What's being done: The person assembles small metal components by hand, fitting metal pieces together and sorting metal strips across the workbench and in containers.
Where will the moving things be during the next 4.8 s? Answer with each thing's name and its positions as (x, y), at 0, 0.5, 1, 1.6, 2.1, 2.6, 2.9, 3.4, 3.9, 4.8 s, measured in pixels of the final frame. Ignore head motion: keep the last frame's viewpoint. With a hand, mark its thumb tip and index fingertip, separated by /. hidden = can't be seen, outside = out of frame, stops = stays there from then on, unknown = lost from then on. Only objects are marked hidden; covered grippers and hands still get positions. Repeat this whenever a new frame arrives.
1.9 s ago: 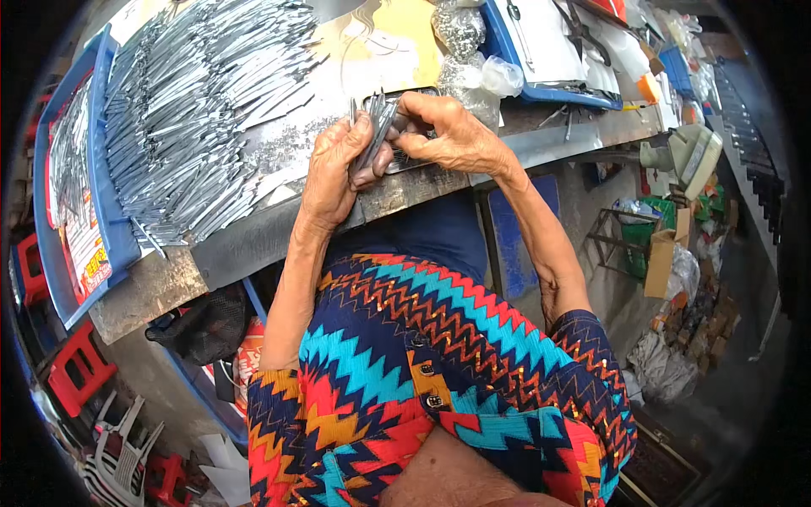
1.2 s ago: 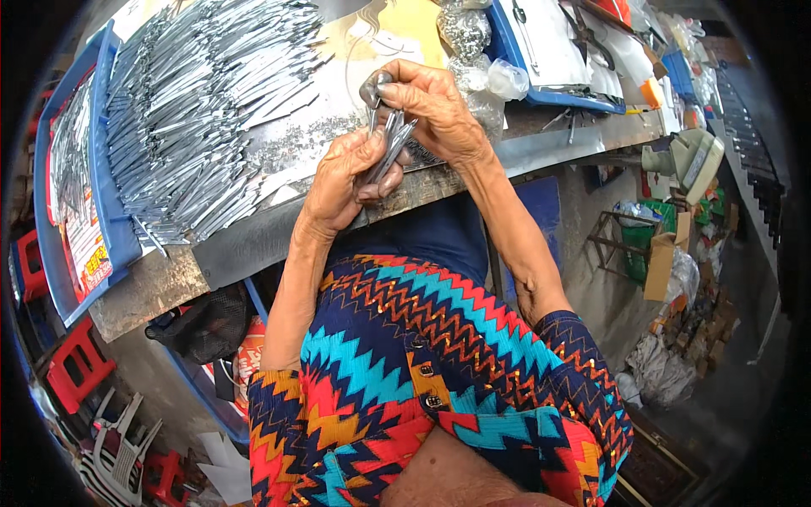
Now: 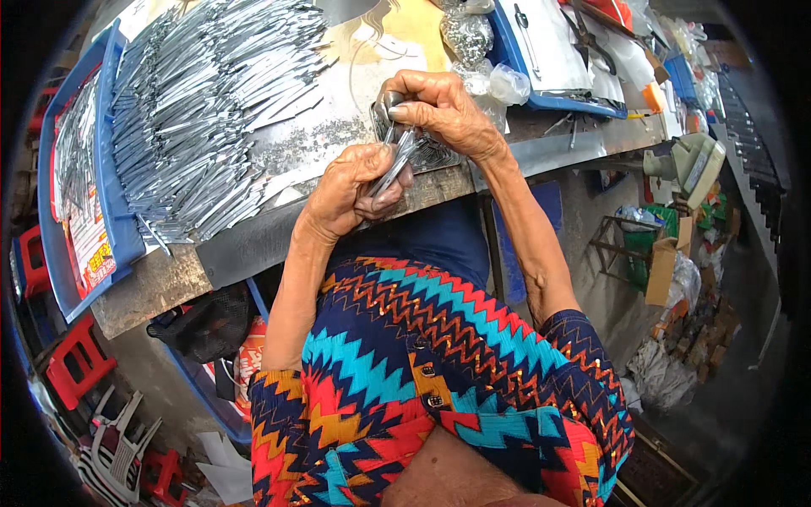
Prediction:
small bundle of silver metal strips: (397, 160) (395, 160) (400, 156) outside outside hidden hidden hidden hidden hidden
left hand: (386, 147)/(406, 177) (384, 144)/(402, 174) (391, 142)/(408, 171) (282, 1)/(286, 3) (254, 4)/(259, 3) (240, 3)/outside (73, 137)/(75, 127) (79, 201)/(78, 194) (96, 181)/(92, 175) (104, 126)/(90, 131)
right hand: (392, 116)/(387, 114) (393, 114)/(388, 114) (394, 117)/(389, 115) (437, 126)/(431, 128) (438, 142)/(436, 142) (444, 132)/(442, 130) (439, 122)/(439, 122) (442, 122)/(446, 125) (429, 114)/(432, 118) (419, 126)/(426, 128)

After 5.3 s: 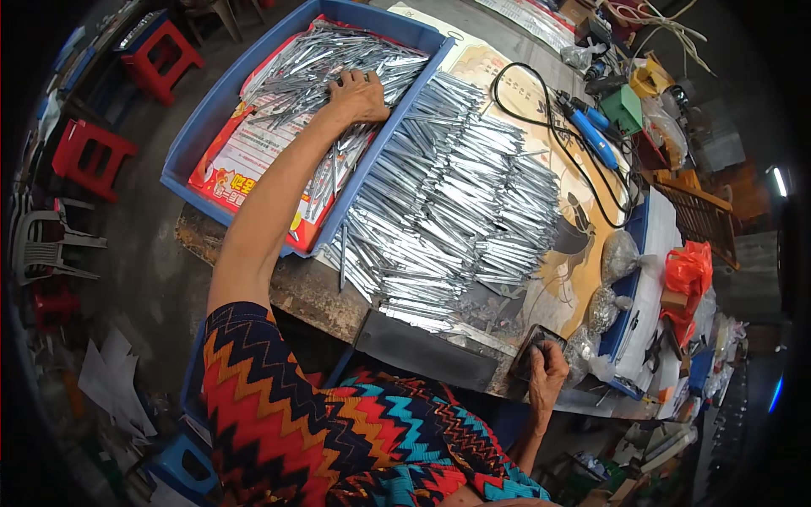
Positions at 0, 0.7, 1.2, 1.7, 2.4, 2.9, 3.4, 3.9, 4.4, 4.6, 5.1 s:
large handful of silver metal strips: hidden hidden hidden hidden hidden hidden hidden (332, 96) (310, 107) (301, 111) (299, 117)
left hand: (386, 110)/(363, 79) (401, 109)/(359, 75) (398, 94)/(355, 74) (394, 92)/(373, 85) (349, 72)/(340, 73) (372, 78)/(354, 74) (374, 88)/(364, 92) (346, 64)/(346, 70) (322, 83)/(321, 86) (311, 87)/(312, 91) (303, 86)/(307, 91)
right hand: (536, 350)/(537, 351) (542, 356)/(542, 359) (537, 356)/(538, 359) (545, 364)/(545, 366) (542, 369)/(545, 366) (542, 373)/(544, 371) (544, 364)/(545, 366) (548, 351)/(549, 351) (545, 335)/(545, 339) (546, 332)/(547, 335) (552, 342)/(551, 343)

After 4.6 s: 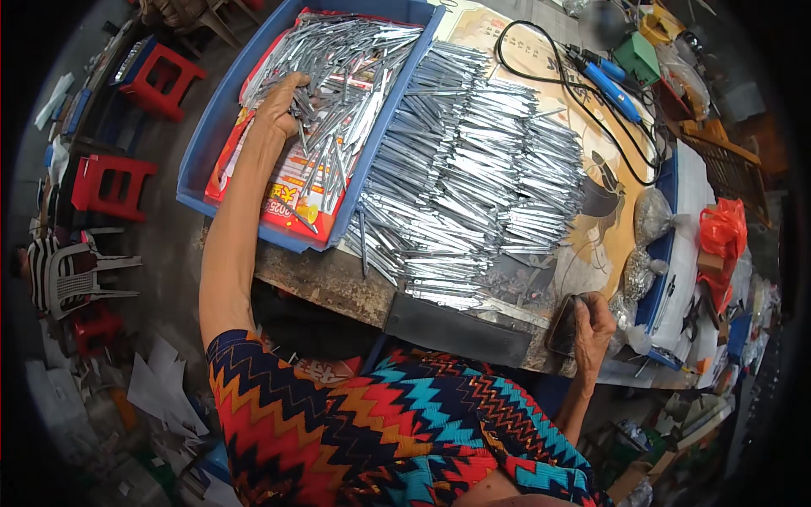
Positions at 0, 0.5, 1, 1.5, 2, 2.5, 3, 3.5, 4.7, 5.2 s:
large handful of silver metal strips: (302, 105) (300, 111) (392, 83) (574, 256) (609, 238) (611, 226) (612, 244) (605, 248) stops
left hand: (309, 79)/(311, 83) (301, 80)/(305, 84) (389, 54)/(399, 58) (579, 247)/(573, 241) (606, 237)/(594, 239) (606, 240)/(600, 216) (604, 237)/(604, 209) (569, 195)/(570, 160) (293, 82)/(286, 75) (367, 64)/(339, 34)
right hand: (580, 302)/(581, 306) (586, 313)/(585, 314) (582, 331)/(583, 329) (582, 343)/(584, 342) (576, 362)/(580, 359) (572, 365)/(577, 361) (567, 361)/(570, 358) (574, 342)/(576, 339) (587, 327)/(589, 326) (588, 322)/(590, 323)

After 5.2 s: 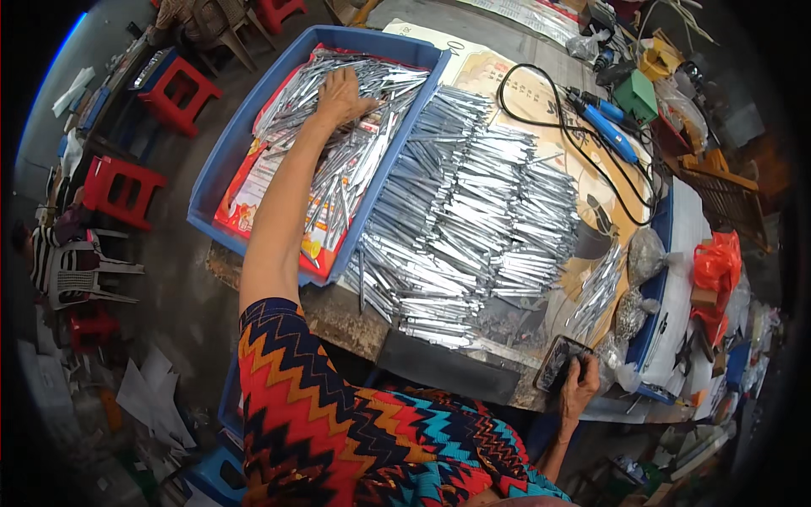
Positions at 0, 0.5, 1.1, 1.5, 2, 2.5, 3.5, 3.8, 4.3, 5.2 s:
loose handful of silver metal strips: hidden hidden hidden hidden hidden hidden hidden hidden (356, 103) (347, 74)
left hand: (374, 105)/(350, 73) (365, 101)/(340, 54) (364, 100)/(346, 56) (353, 93)/(345, 60) (357, 94)/(346, 66) (365, 96)/(341, 73) (371, 96)/(350, 88) (371, 97)/(358, 89) (362, 108)/(347, 104) (363, 65)/(358, 72)

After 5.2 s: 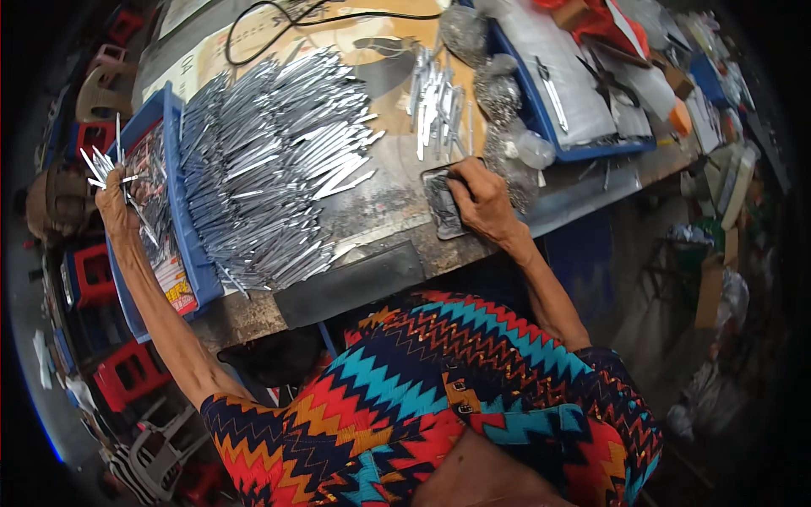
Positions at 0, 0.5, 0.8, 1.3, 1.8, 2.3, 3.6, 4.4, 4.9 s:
loose handful of silver metal strips: (117, 181) (399, 66) (430, 64) hidden hidden hidden hidden hidden hidden
single silver metal strip: hidden hidden hidden hidden hidden (380, 174) (409, 184) (434, 197) (429, 196)
left hand: (117, 167)/(122, 172) (409, 81)/(397, 86) (456, 86)/(429, 77) (464, 99)/(455, 77) (461, 112)/(471, 77) (383, 187)/(365, 133) (413, 197)/(411, 188) (439, 203)/(438, 191) (432, 207)/(429, 194)
right hand: (453, 183)/(456, 176) (451, 199)/(455, 195) (460, 202)/(463, 198) (462, 204)/(463, 199) (460, 200)/(461, 196) (467, 191)/(467, 186) (454, 176)/(457, 169) (469, 186)/(464, 172) (474, 194)/(481, 184)

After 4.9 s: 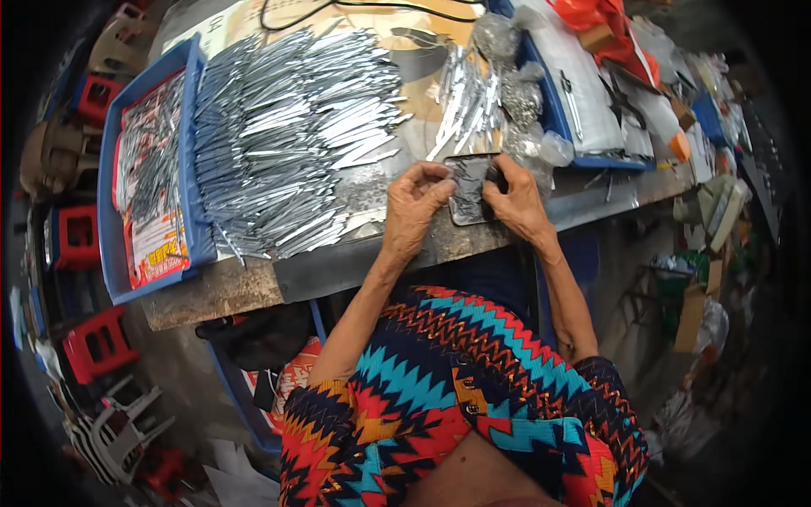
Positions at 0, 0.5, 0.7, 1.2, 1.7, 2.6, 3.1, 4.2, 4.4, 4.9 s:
single silver metal strip: hidden hidden hidden hidden hidden hidden hidden (419, 129) (406, 149) (289, 411)
left hand: (453, 188)/(450, 176) (441, 173)/(444, 169) (442, 175)/(442, 172) (446, 178)/(442, 176) (445, 182)/(442, 179) (369, 169)/(379, 152) (442, 132)/(434, 124) (421, 149)/(420, 137) (404, 158)/(424, 164) (340, 414)/(325, 402)
right hand: (491, 185)/(498, 177) (465, 163)/(462, 160) (463, 156)/(458, 156) (464, 153)/(456, 156) (460, 164)/(456, 166) (497, 177)/(497, 171) (496, 182)/(496, 175) (484, 176)/(491, 167) (485, 173)/(489, 170) (544, 187)/(540, 167)

